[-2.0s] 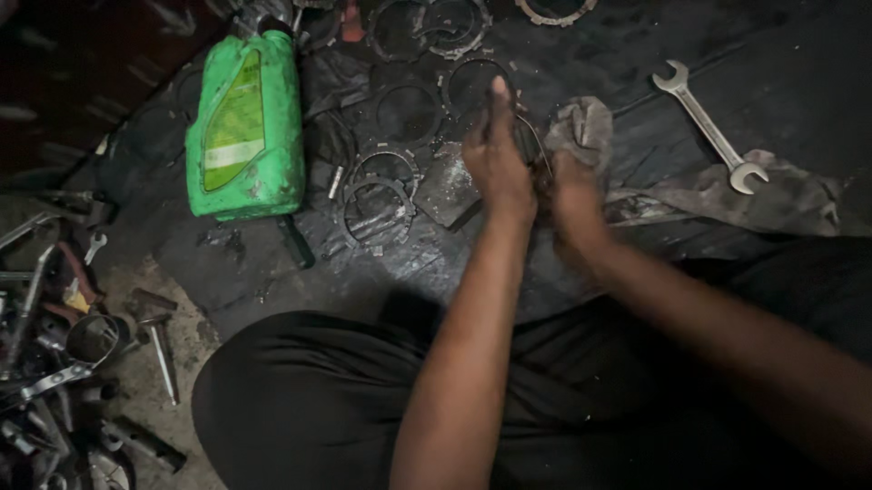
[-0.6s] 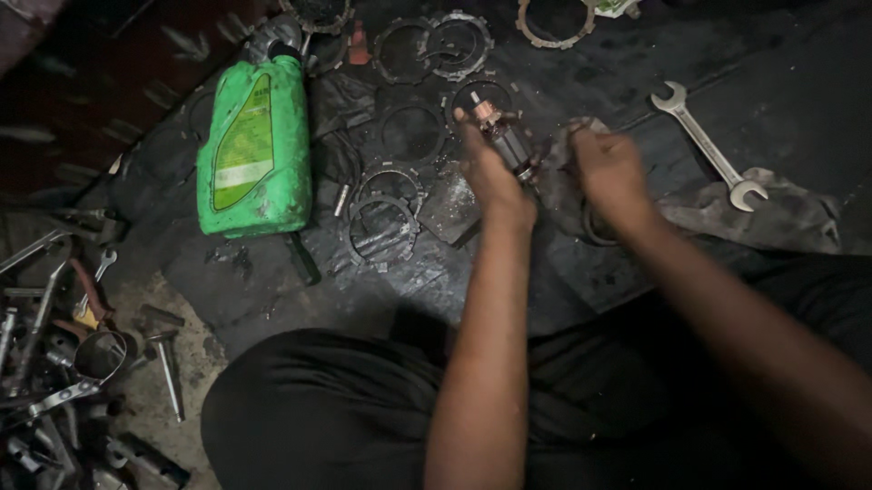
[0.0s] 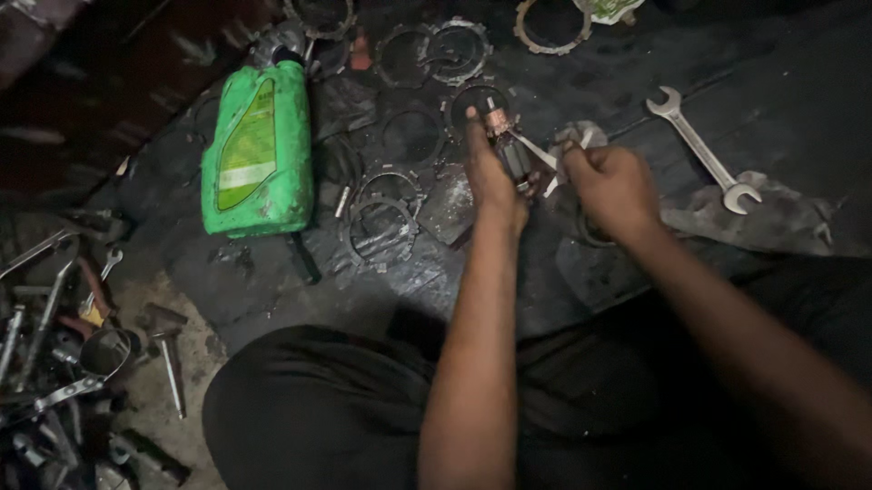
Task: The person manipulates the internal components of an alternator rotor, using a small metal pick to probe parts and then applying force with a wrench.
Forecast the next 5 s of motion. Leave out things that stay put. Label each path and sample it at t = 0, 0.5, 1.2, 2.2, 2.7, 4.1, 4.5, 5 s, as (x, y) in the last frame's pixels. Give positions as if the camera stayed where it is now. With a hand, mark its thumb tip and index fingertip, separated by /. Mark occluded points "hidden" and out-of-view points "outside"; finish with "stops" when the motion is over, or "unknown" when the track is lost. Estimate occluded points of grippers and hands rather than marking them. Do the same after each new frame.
metal scissors-like snips: (559, 163) (565, 165) (571, 172) (620, 136) (557, 160) (551, 183) (598, 138) (567, 163)
left hand: (467, 116)/(504, 116) (475, 113)/(507, 118) (491, 111)/(505, 121) (464, 122)/(505, 122) (463, 120)/(500, 124) (482, 138)/(510, 137) (467, 125)/(513, 132) (472, 125)/(503, 131)
right hand: (569, 150)/(581, 187) (574, 146)/(589, 179) (576, 155)/(573, 183) (629, 113)/(617, 151) (567, 142)/(579, 184) (572, 168)/(554, 187) (608, 126)/(597, 159) (568, 141)/(590, 187)

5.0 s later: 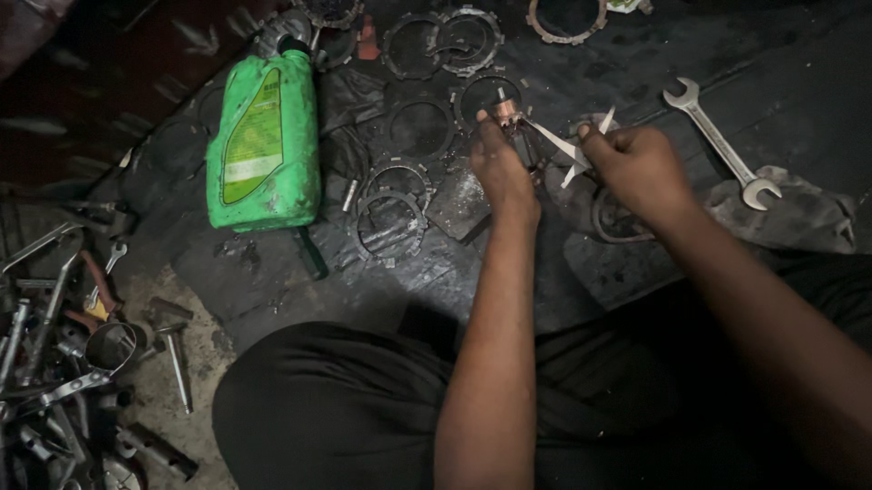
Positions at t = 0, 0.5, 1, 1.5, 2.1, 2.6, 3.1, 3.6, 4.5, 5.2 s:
motor armature rotor with copper commutator: (519, 142) (522, 141) (525, 142) (541, 138) (486, 140) (507, 138) (519, 136) (544, 138) (516, 137) (512, 142)
metal scissors-like snips: (580, 157) (582, 158) (574, 159) (574, 160) (685, 114) (571, 153) (574, 160) stops
left hand: (483, 116)/(513, 123) (484, 114)/(520, 126) (488, 117)/(517, 113) (502, 114)/(533, 108) (449, 126)/(483, 118) (470, 111)/(498, 103) (482, 104)/(513, 109) (498, 118)/(534, 108) (478, 110)/(513, 116) (475, 114)/(509, 120)
right hand: (582, 133)/(604, 182) (586, 136)/(602, 179) (580, 136)/(594, 173) (587, 149)/(574, 166) (664, 116)/(653, 148) (575, 134)/(580, 161) (574, 143)/(579, 166) (590, 148)/(579, 167) (570, 134)/(578, 158) (569, 145)/(579, 161)

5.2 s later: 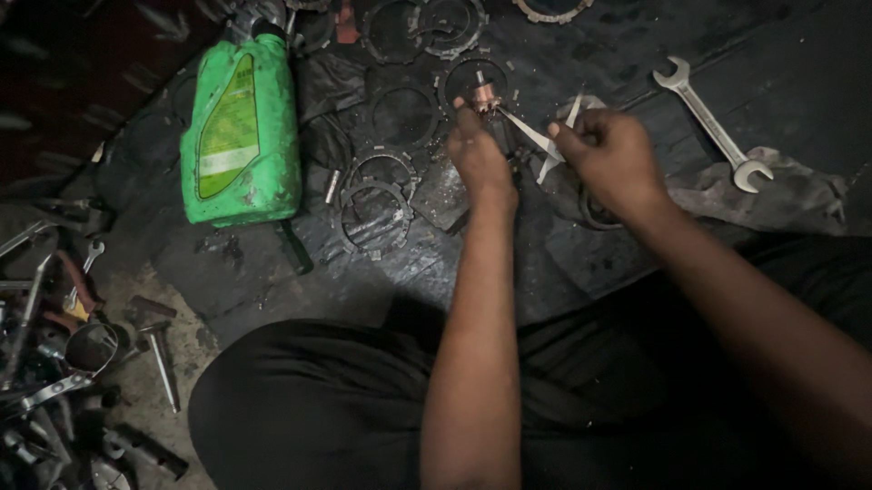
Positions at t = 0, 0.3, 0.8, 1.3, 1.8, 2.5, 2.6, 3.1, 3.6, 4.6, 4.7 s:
motor armature rotor with copper commutator: (497, 129) (504, 126) (516, 124) (453, 123) (490, 122) (502, 124) (511, 126) (540, 124) (485, 124) (500, 130) (501, 131)
metal scissors-like snips: (555, 150) (555, 147) (548, 160) (627, 87) (552, 146) (538, 145) (543, 143) (576, 137) (587, 92) (543, 150) (541, 151)
left hand: (458, 101)/(493, 107) (468, 98)/(501, 113) (467, 99)/(508, 102) (406, 103)/(448, 103) (453, 94)/(486, 108) (465, 98)/(493, 106) (472, 105)/(509, 111) (497, 93)/(528, 85) (443, 104)/(477, 100) (470, 107)/(495, 107) (472, 104)/(498, 104)
right hand: (554, 131)/(565, 148) (553, 126)/(558, 147) (556, 134)/(544, 155) (629, 63)/(621, 90) (542, 133)/(556, 143) (544, 130)/(548, 153) (551, 126)/(549, 151) (614, 122)/(604, 149) (591, 84)/(586, 98) (541, 155)/(554, 173) (540, 157)/(551, 173)

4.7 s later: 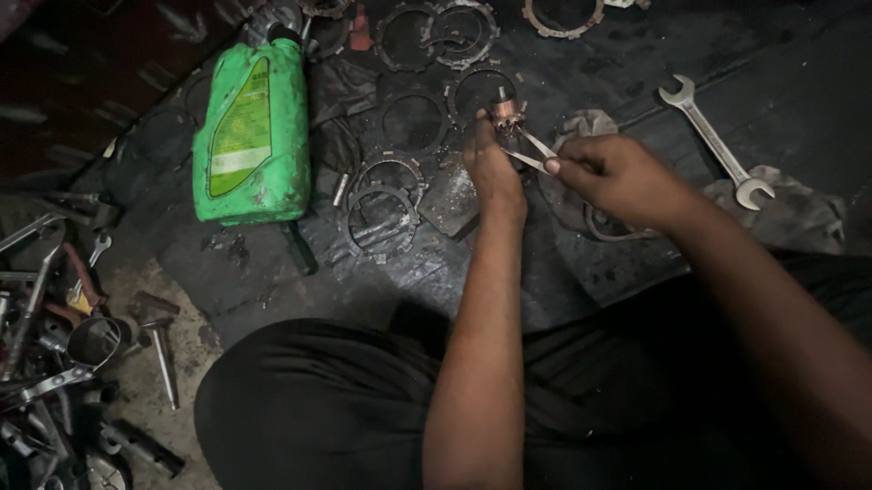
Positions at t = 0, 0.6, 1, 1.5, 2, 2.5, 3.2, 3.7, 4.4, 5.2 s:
motor armature rotor with copper commutator: (510, 142) (529, 140) (548, 136) (539, 138) (552, 147) (528, 142) (505, 139) (491, 138) (534, 146) (531, 147)
metal scissors-like snips: (550, 163) (566, 157) (591, 149) (569, 137) (682, 60) (583, 139) (579, 191) (586, 148) (605, 101) (586, 117)
left hand: (482, 114)/(508, 115) (475, 113)/(531, 117) (492, 108)/(550, 110) (494, 121)/(543, 119) (508, 128)/(547, 130) (493, 111)/(529, 117) (480, 96)/(503, 120) (457, 107)/(485, 117) (509, 119)/(532, 125) (506, 123)/(535, 132)
right hand: (549, 169)/(559, 185) (562, 169)/(567, 161) (572, 169)/(596, 182) (557, 141)/(578, 160) (689, 35)/(666, 101) (574, 149)/(588, 140) (568, 218)/(576, 184) (591, 156)/(596, 147) (602, 101)/(618, 94) (583, 121)/(594, 118)

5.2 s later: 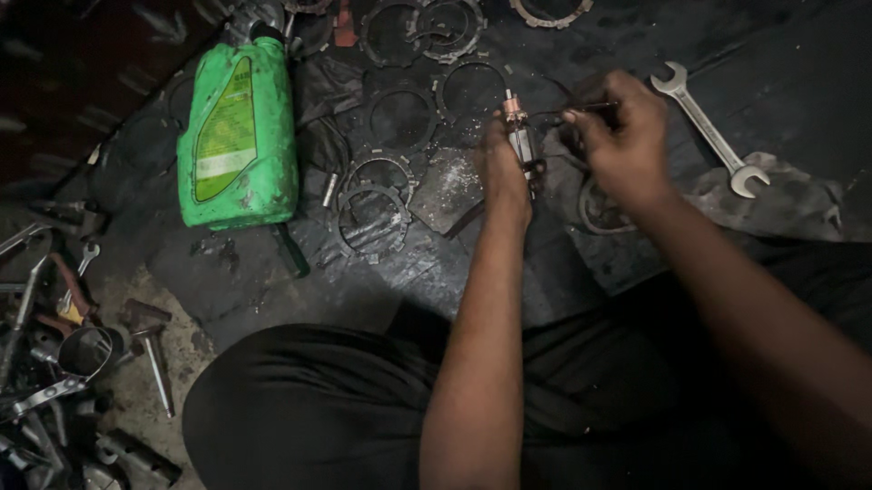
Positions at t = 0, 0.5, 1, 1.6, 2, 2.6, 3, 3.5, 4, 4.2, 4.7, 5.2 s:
motor armature rotor with copper commutator: (520, 142) (516, 142) (513, 138) (487, 141) (506, 141) (519, 151) (507, 144) (469, 149) (496, 140) stops
metal scissors-like snips: (575, 109) (575, 105) (560, 123) (529, 149) (529, 182) (568, 178) (562, 153) (538, 158) (537, 161) (536, 160) (541, 156) (537, 144)
left hand: (495, 117)/(524, 125) (489, 116)/(518, 126) (486, 115)/(523, 123) (449, 128)/(478, 118) (474, 110)/(499, 116) (503, 107)/(524, 150) (460, 105)/(516, 128) (435, 122)/(469, 131) (453, 116)/(494, 120) (449, 116)/(484, 113) (459, 114)/(500, 125) (462, 120)/(493, 114)
right hand: (572, 114)/(582, 110) (576, 108)/(589, 106) (552, 126)/(556, 112) (531, 146)/(511, 133) (527, 193)/(532, 207) (564, 194)/(565, 189) (555, 167)/(553, 160) (534, 175)/(536, 175) (533, 174)/(536, 180) (532, 174)/(537, 180) (535, 171)/(542, 171) (535, 160)/(547, 161)

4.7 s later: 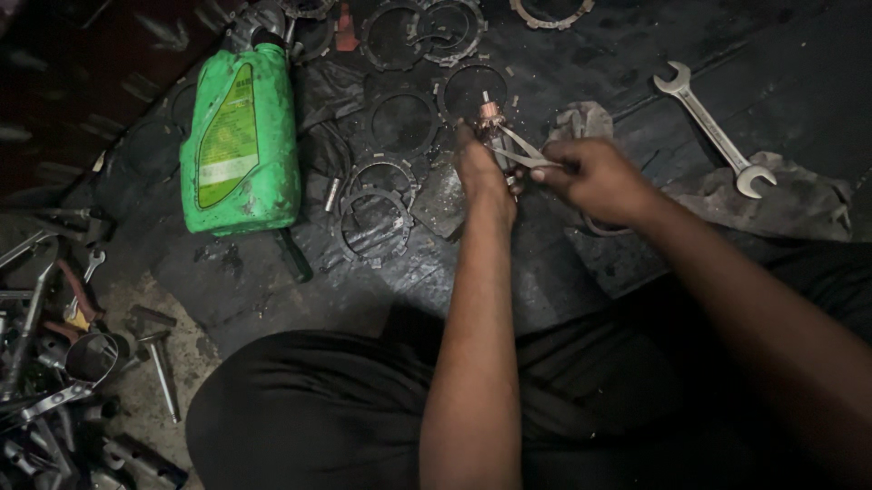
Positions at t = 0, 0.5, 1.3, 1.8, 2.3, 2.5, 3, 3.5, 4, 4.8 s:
motor armature rotor with copper commutator: (500, 146) (497, 146) (513, 142) (506, 134) (544, 126) (453, 136) (499, 139) (510, 131) stops
metal scissors-like snips: (541, 162) (537, 150) (557, 153) (539, 140) (583, 141) (579, 135) (566, 118) (547, 134) stops
left hand: (458, 120)/(500, 130) (462, 126)/(493, 120) (481, 124)/(516, 116) (475, 106)/(505, 105) (495, 110)/(535, 110) (433, 126)/(457, 123) (458, 102)/(492, 127) (467, 101)/(503, 116) (465, 102)/(501, 122) (468, 109)/(504, 132)
right hand: (536, 177)/(542, 177) (535, 166)/(547, 166) (547, 171)/(580, 196) (545, 140)/(556, 180) (602, 134)/(581, 182) (859, 41)/(787, 106) (578, 117)/(611, 169) (558, 133)/(588, 184) stops

